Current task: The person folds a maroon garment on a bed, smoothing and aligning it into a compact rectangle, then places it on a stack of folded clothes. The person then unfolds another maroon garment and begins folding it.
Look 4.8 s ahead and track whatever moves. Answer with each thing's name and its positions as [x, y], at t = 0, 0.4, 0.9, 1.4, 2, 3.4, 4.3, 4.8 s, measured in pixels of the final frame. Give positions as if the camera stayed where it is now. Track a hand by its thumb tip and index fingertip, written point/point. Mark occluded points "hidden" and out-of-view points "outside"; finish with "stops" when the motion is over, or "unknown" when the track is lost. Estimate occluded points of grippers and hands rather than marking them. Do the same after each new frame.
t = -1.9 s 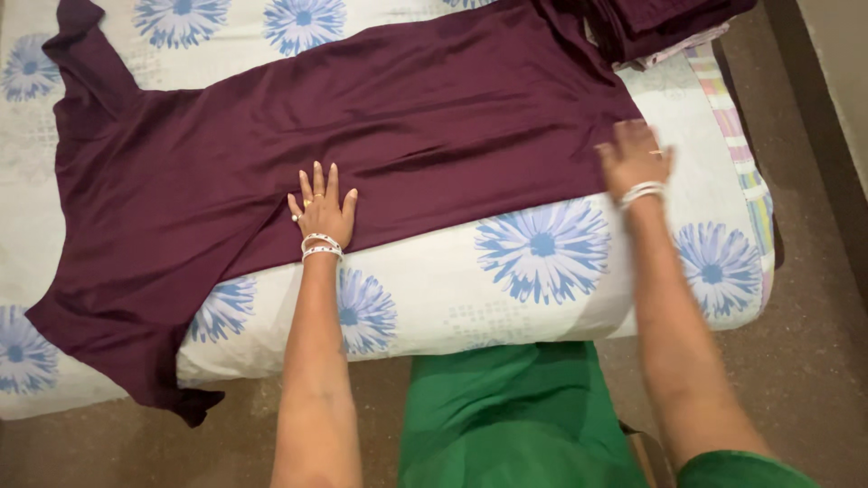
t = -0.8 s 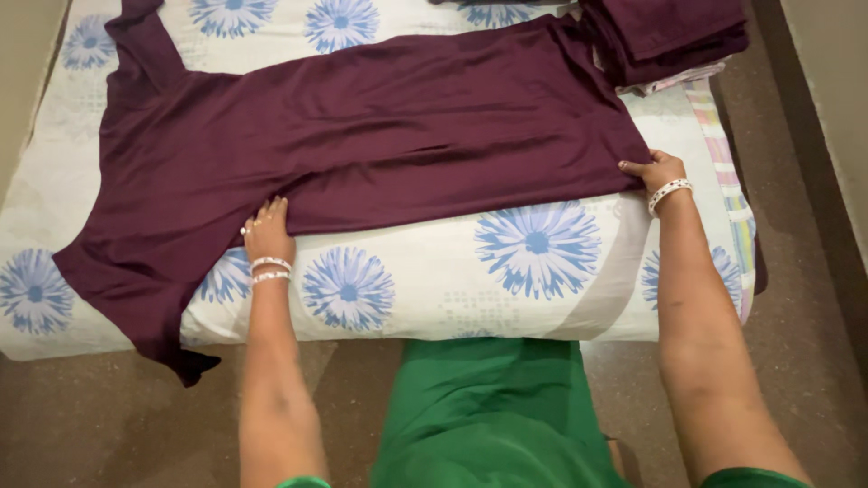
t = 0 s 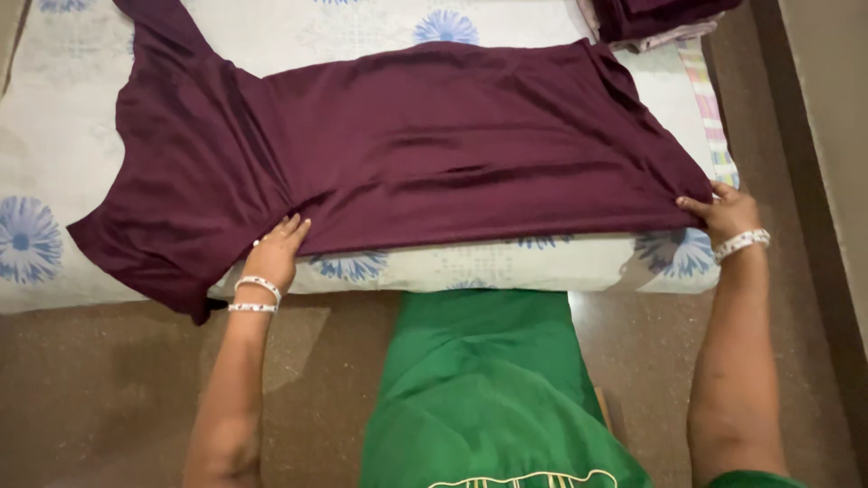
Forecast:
maroon satin dress: [380, 156] [385, 168] [392, 173] [403, 175] [400, 170] [411, 174] [407, 168] [408, 162]
left hand: [282, 249]/[305, 221] [325, 259]/[326, 224] [352, 209]/[349, 205] [401, 204]/[390, 175] [496, 204]/[487, 171] stops
right hand: [682, 201]/[690, 184] [661, 216]/[703, 193] [585, 188]/[585, 172] [592, 172]/[588, 159] [637, 90]/[639, 87] [652, 64]/[662, 67] [511, 100]/[510, 70] [426, 140]/[411, 109]

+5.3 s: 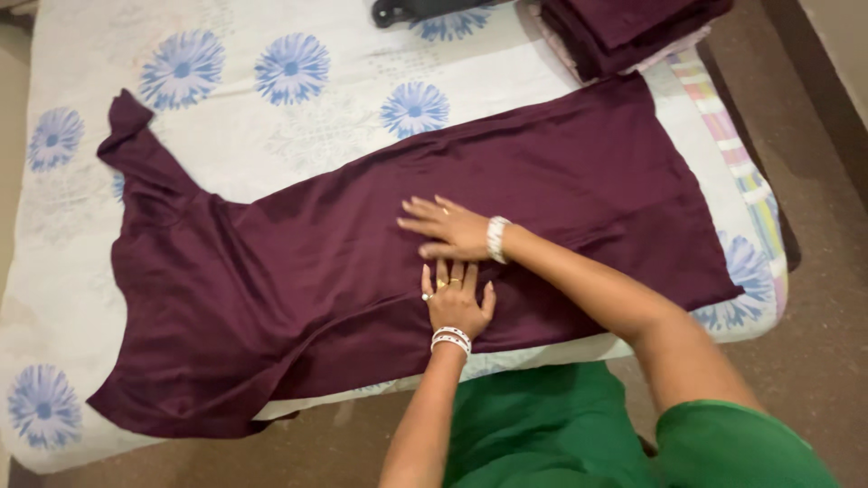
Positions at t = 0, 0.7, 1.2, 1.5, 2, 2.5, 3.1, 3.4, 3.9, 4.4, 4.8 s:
maroon satin dress: [387, 264] [381, 266] [386, 266] [385, 266] [378, 280] [378, 286] [383, 271] [376, 269] [374, 265] [375, 260] [371, 269]
left hand: [489, 282]/[472, 253] [487, 280]/[474, 249] [489, 281]/[476, 249] [487, 279]/[474, 248] [482, 280]/[468, 249] [482, 283]/[462, 253] [319, 314]/[313, 313] [329, 319]/[315, 313] [327, 304]/[317, 300] [327, 299]/[319, 297] [386, 304]/[363, 281]
right hand: [426, 249]/[405, 214] [516, 185]/[518, 146] [613, 122]/[626, 91] [592, 177]/[607, 139] [559, 261]/[572, 216] [617, 220]/[619, 193] [635, 212]/[653, 199] [653, 206]/[668, 194] [667, 187]/[680, 179] [667, 176]/[681, 173] [553, 239]/[573, 203]

